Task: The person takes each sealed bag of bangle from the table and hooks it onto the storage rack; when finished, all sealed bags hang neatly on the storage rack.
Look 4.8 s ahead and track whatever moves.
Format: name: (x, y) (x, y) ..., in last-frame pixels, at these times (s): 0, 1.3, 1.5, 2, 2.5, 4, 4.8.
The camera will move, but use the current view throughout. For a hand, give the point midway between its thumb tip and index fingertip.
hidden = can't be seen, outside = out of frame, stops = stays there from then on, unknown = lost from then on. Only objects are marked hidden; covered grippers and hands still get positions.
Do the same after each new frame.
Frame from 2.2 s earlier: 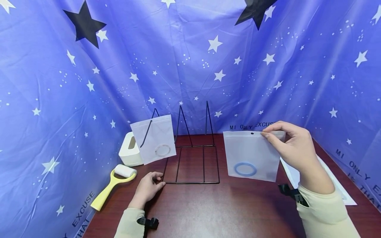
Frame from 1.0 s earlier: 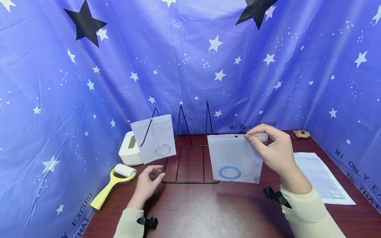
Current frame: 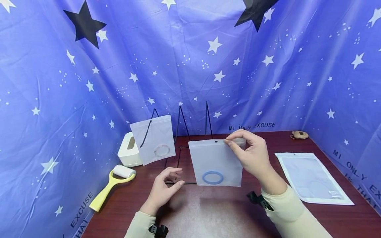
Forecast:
frosted bag with blue bangle: (216, 163) (203, 166) (202, 165) (195, 163) (191, 163) (180, 161) (179, 157)
left hand: (185, 177) (189, 188) (188, 188) (184, 183) (179, 182) (168, 179) (168, 173)
right hand: (229, 142) (216, 144) (216, 143) (218, 148) (213, 149) (198, 148) (198, 142)

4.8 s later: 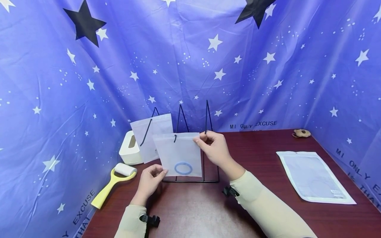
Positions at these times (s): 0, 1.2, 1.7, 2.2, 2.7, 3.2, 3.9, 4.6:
frosted bag with blue bangle: (179, 155) (180, 142) (181, 138) (181, 135) stops
left hand: (168, 172) (169, 158) (170, 155) (169, 152) (170, 152) (169, 151) (169, 152) (168, 155)
right hand: (198, 140) (197, 126) (198, 121) (198, 117) (198, 117) (198, 118) (200, 120) (210, 124)

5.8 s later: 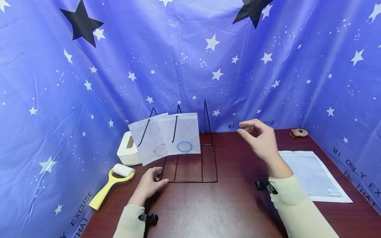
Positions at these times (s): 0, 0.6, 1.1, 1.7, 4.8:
white-edged bag with pale bangle: (313, 175) (313, 175) (313, 175) (313, 175) (295, 172)
right hand: (243, 128) (265, 122) (290, 119) (303, 125) (307, 148)

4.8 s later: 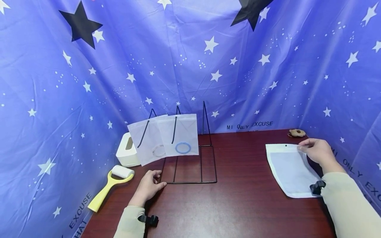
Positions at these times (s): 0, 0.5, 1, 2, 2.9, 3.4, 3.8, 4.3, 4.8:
white-edged bag with pale bangle: (293, 171) (282, 163) (283, 161) (281, 147) (283, 146) (278, 147) (270, 144) (262, 148) (250, 148)
right hand: (304, 148) (300, 141) (303, 138) (309, 130) (314, 125) (311, 125) (306, 125) (296, 127) (284, 127)

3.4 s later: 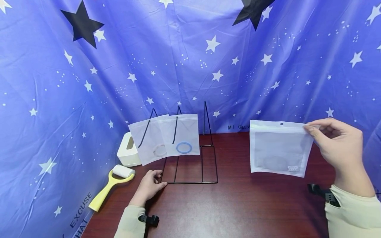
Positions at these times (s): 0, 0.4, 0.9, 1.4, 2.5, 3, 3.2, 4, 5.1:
white-edged bag with pale bangle: (280, 148) (273, 145) (264, 149) (252, 149) (231, 154) (224, 157) (222, 157) (209, 159) (204, 156)
left hand: (166, 179) (166, 178) (166, 178) (166, 179) (171, 171) (178, 170) (182, 170) (193, 177) (189, 174)
right hand: (314, 126) (308, 126) (299, 127) (286, 128) (260, 132) (251, 134) (248, 134) (233, 138) (226, 136)

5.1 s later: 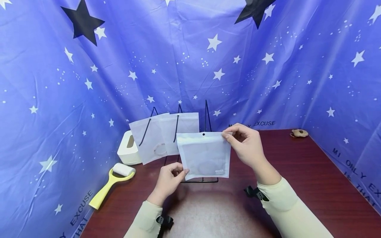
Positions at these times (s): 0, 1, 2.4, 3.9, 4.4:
white-edged bag with pale bangle: (205, 155) (205, 149) (204, 137) (204, 132) (205, 132)
left hand: (190, 172) (190, 165) (188, 151) (189, 144) (188, 144)
right hand: (227, 135) (226, 129) (224, 117) (225, 111) (225, 112)

